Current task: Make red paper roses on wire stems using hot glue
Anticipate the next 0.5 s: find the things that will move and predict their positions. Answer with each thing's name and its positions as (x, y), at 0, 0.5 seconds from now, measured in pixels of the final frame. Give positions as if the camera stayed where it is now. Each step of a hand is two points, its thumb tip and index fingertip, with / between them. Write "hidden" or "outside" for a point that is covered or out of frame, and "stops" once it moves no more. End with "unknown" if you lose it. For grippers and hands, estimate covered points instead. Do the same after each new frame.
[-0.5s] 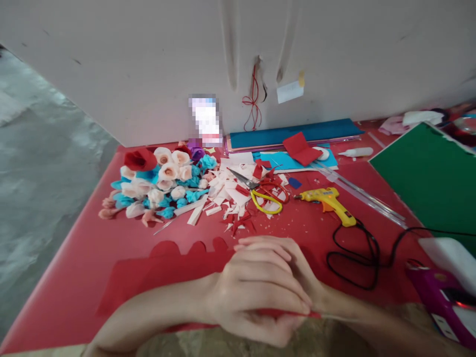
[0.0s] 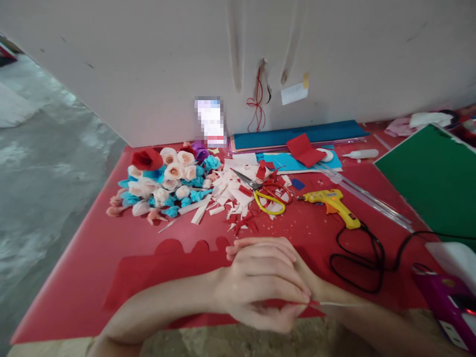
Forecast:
red paper rose on wire stem: (315, 302) (308, 286)
left hand: (303, 305)/(309, 308) (302, 294)/(311, 299)

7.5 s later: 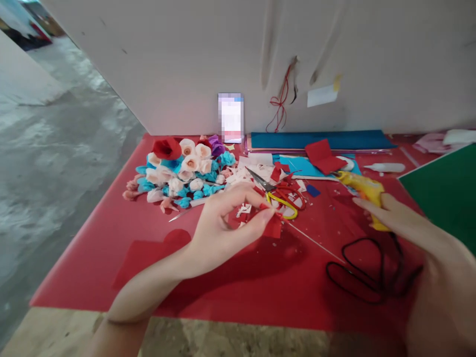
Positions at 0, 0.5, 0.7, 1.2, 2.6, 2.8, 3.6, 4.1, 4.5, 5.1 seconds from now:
red paper rose on wire stem: (275, 221) (289, 258) (290, 261) (288, 265) (285, 265) (284, 266) (284, 259) (283, 256) (282, 254) (282, 240)
left hand: (271, 210)/(268, 219) (289, 245)/(290, 252) (295, 254)/(291, 261) (298, 261)/(290, 264) (288, 265)/(283, 269) (289, 267)/(281, 270) (288, 260)/(279, 262) (285, 256)/(278, 259) (282, 255)/(277, 257) (279, 234)/(280, 235)

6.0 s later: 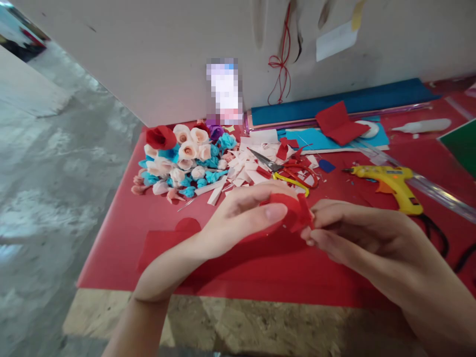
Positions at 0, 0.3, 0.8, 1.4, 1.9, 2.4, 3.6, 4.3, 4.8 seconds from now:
red paper rose on wire stem: (299, 214) (299, 213) (298, 211) (299, 209) (300, 209) (301, 208) (291, 208) (292, 208) (296, 211)
left hand: (285, 208)/(306, 213) (293, 219)/(308, 212) (289, 214)/(311, 207) (287, 213)/(308, 209) (286, 212)/(309, 210) (287, 212)/(309, 216) (294, 219)/(305, 225) (296, 219)/(303, 222) (297, 219)/(304, 227)
right hand: (303, 235)/(309, 243) (303, 236)/(311, 243) (301, 229)/(311, 233) (303, 226)/(314, 229) (309, 222)/(317, 227) (311, 223)/(320, 227) (292, 241)/(300, 233) (294, 239)/(302, 235) (300, 229)/(310, 237)

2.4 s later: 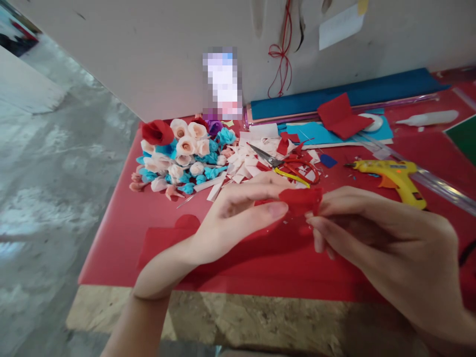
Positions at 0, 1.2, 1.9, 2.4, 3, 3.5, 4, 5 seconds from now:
red paper rose on wire stem: (303, 203) (292, 203) (294, 204) (297, 206) (295, 208) (299, 203) (324, 189) (307, 201)
left hand: (289, 208)/(312, 212) (296, 215)/(307, 222) (297, 215)/(305, 218) (299, 215)/(306, 223) (306, 221)/(308, 221) (308, 219)/(308, 213) (284, 203)/(300, 212) (298, 220)/(255, 251)
right hand: (313, 219)/(323, 223) (293, 238)/(302, 230) (295, 235)/(304, 232) (301, 225)/(312, 233) (302, 224)/(311, 229) (304, 225)/(313, 230) (327, 210)/(329, 217) (317, 222)/(322, 226)

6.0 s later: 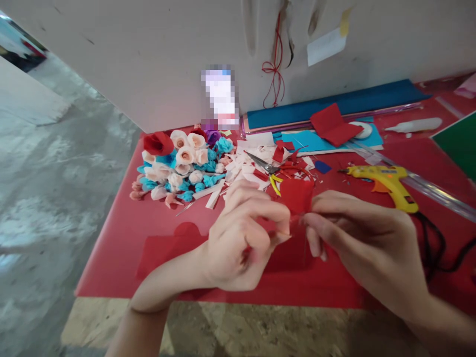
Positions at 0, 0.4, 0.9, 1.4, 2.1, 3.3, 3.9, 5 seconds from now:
red paper rose on wire stem: (298, 201) (308, 185) (307, 190) (306, 188) (307, 195) (286, 202) (284, 203) (334, 169)
left hand: (273, 226)/(257, 256) (289, 211)/(298, 199) (294, 216)/(294, 218) (265, 189)/(259, 204) (267, 207)/(266, 220) (284, 214)/(290, 219) (282, 213)/(288, 217) (285, 194)/(285, 198)
right hand: (304, 220)/(306, 223) (316, 202)/(313, 202) (312, 208)/(313, 217) (310, 205)/(309, 211) (306, 212)/(311, 210) (292, 218)/(293, 211) (289, 220)/(288, 213) (339, 181)/(339, 179)

